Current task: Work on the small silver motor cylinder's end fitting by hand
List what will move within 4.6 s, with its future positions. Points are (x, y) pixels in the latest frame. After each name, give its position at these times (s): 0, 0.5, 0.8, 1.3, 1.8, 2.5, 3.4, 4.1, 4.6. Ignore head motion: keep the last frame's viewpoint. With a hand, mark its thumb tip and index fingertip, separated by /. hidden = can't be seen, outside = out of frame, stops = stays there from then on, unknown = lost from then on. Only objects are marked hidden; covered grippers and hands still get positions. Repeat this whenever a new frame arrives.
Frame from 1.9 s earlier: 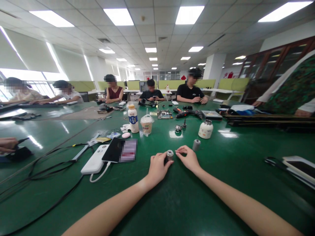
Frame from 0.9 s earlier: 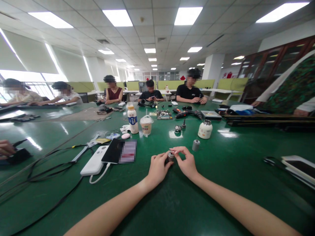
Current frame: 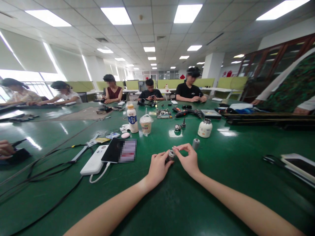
right hand: (175, 148)/(180, 150) (175, 152)/(177, 152) (175, 150)/(176, 153) (174, 151)/(174, 154) (172, 151)/(178, 151) (175, 154)/(177, 151) stops

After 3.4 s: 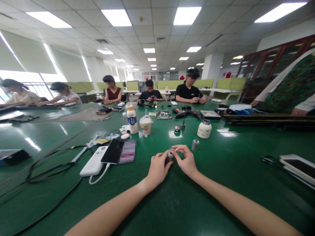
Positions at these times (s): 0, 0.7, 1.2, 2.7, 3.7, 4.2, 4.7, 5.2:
right hand: (174, 151)/(176, 151) (173, 151)/(176, 151) (174, 154)/(175, 151) (174, 151)/(176, 153) (172, 153)/(176, 151) (174, 152)/(177, 151) (178, 156)/(179, 150) (181, 148)/(183, 145)

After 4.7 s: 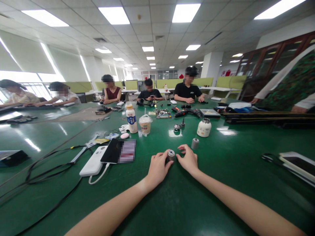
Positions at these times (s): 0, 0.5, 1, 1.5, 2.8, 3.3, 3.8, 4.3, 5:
right hand: (178, 155)/(178, 149) (181, 147)/(182, 144) (180, 155)/(180, 153) (183, 161)/(179, 157) (172, 150)/(170, 150) (172, 150)/(169, 150) (173, 150)/(171, 150) (172, 150)/(173, 147) (171, 152)/(176, 149)

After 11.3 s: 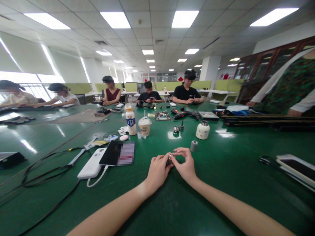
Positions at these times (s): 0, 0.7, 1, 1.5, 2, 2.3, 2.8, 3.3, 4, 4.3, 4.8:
right hand: (172, 155)/(177, 152) (175, 157)/(179, 150) (176, 152)/(179, 151) (175, 154)/(176, 153) (173, 154)/(177, 154) (173, 155)/(178, 153) (176, 158)/(177, 154) (175, 153)/(179, 155) (172, 155)/(175, 154) (169, 157)/(171, 149) (165, 163)/(166, 156)

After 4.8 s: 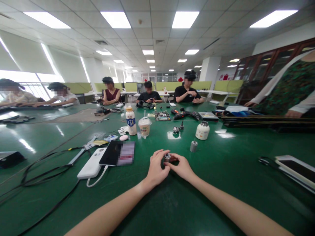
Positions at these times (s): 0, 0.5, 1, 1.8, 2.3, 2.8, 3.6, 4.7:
left hand: (165, 166)/(170, 152) (167, 157)/(169, 154) (159, 154)/(160, 153) (167, 156)/(169, 155) (168, 155)/(168, 151) (161, 153)/(160, 149) (167, 156)/(168, 150) (161, 150)/(160, 146)

